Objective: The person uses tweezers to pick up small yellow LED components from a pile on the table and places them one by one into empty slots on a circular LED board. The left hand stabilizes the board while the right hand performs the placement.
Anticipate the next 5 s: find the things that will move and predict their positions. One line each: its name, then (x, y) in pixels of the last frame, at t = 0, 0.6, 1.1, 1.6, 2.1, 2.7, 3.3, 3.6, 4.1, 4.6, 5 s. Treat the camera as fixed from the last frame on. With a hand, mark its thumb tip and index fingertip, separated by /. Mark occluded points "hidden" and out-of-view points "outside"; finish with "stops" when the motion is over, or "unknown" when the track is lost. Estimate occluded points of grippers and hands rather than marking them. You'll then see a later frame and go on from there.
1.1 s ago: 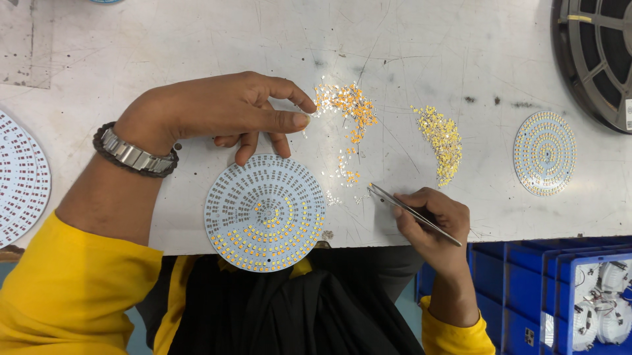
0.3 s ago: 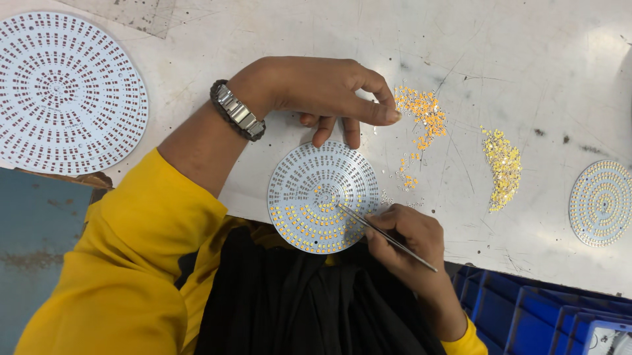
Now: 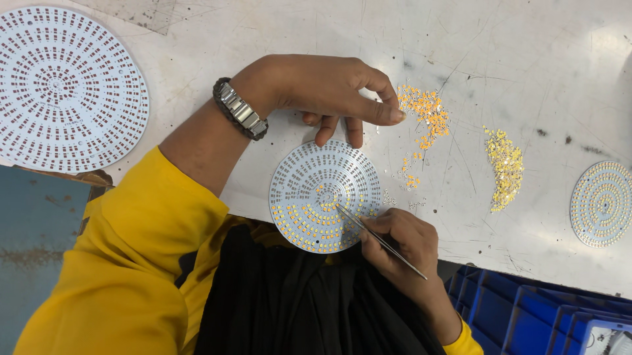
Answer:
metal tweezers: (382, 242) (450, 227) (436, 228) (435, 224) (395, 238) (399, 240) (449, 227) (455, 225) (452, 224) (401, 227) (397, 219)
right hand: (362, 233)/(370, 226) (432, 214)/(435, 211) (419, 216)/(424, 213) (418, 214)/(424, 207) (375, 236)/(379, 225) (383, 234)/(389, 225) (432, 216)/(437, 211) (438, 213)/(442, 207) (435, 213)/(439, 208) (380, 226)/(383, 216) (375, 222)/(375, 207)

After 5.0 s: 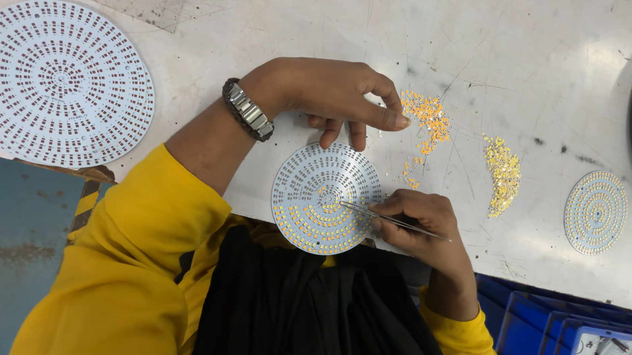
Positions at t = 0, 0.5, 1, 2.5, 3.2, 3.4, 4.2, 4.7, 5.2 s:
metal tweezers: (396, 222) (439, 223) (448, 218) (414, 235) (411, 237) (443, 228) (448, 215) (440, 215) (443, 212)
partly filled round LED board: (326, 198) (326, 198) (326, 198) (326, 198) (326, 198) (326, 198) (296, 193) (267, 195) (259, 192)
left hand: (403, 129)/(391, 117) (400, 126)/(388, 118) (401, 129)/(384, 118) (397, 127)/(387, 116) (400, 129)/(390, 116) (388, 112)/(389, 92) (283, 271)/(281, 262) (241, 258)/(253, 245) (199, 222)/(216, 214)
right hand: (375, 225)/(375, 210) (416, 213)/(420, 208) (431, 208)/(434, 202) (395, 233)/(398, 225) (392, 235)/(396, 229) (421, 218)/(424, 212) (430, 206)/(435, 198) (423, 207)/(428, 199) (427, 204)/(429, 196)

